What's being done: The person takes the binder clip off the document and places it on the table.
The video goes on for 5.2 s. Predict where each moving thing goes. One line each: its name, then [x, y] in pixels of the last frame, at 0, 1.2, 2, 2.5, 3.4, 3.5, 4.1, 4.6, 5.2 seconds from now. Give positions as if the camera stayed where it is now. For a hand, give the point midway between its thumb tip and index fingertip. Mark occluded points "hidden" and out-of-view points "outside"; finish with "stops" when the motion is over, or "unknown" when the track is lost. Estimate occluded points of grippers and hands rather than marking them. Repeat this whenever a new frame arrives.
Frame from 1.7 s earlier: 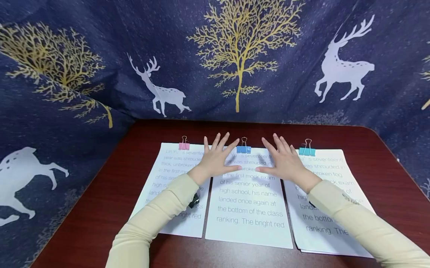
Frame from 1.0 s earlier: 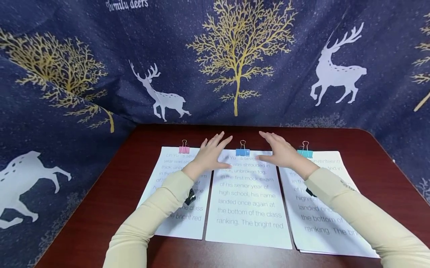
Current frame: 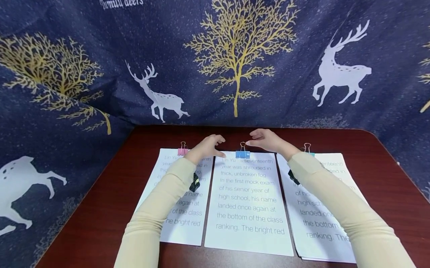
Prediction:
right hand: [249, 139] [242, 143] [243, 141] [245, 141] [243, 144] [242, 144] [241, 145] [242, 141] [243, 137]

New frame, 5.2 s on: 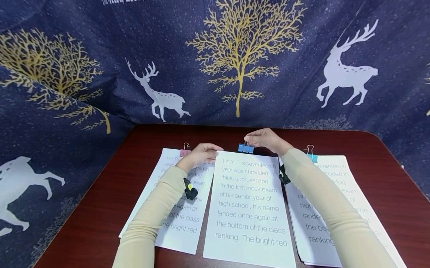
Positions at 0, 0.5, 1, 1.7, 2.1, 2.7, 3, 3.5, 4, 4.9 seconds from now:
left hand: [220, 152] [220, 154] [220, 155] [218, 154] [215, 152] [205, 144] [199, 141] [190, 133] [183, 134] [183, 144]
right hand: [245, 138] [244, 139] [242, 141] [242, 141] [243, 140] [243, 134] [238, 132] [226, 139] [216, 147] [210, 154]

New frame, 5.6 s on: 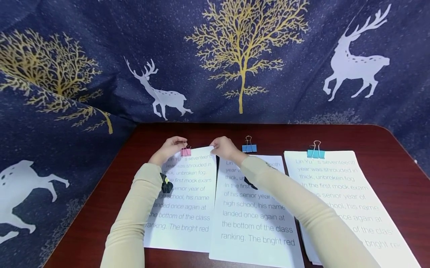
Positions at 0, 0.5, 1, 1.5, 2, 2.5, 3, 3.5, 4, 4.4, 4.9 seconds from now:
pink binder clip: [186, 152] [184, 152] [185, 152] [185, 152] [184, 152] [183, 150] [182, 147] [186, 143] [189, 142] [189, 143] [190, 145]
left hand: [185, 142] [186, 137] [184, 139] [183, 142] [183, 143] [182, 141] [180, 137] [184, 134] [187, 133] stops

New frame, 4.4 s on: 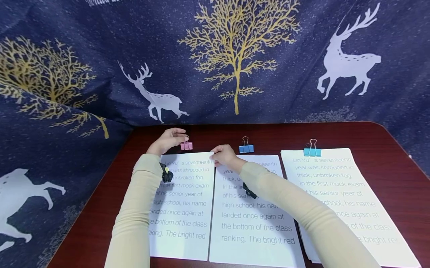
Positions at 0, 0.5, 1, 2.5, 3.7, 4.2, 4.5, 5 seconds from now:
left hand: [184, 135] [185, 138] [185, 138] [181, 134] [196, 134] [213, 135] [222, 135] [234, 135]
right hand: [208, 157] [208, 156] [207, 156] [205, 152] [226, 151] [243, 146] [253, 139] [274, 127]

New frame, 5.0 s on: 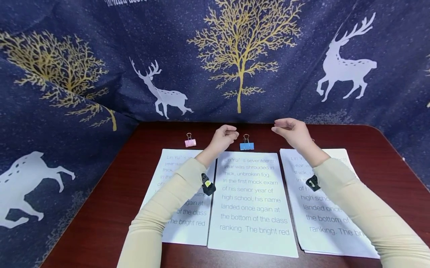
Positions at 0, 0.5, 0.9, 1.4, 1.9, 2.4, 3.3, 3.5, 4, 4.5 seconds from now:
left hand: [236, 132] [250, 137] [262, 140] [272, 144] [277, 147] [279, 148] [281, 147] [281, 148] [285, 152] [284, 154]
right hand: [274, 125] [286, 124] [295, 123] [308, 125] [310, 133] [310, 139] unknown

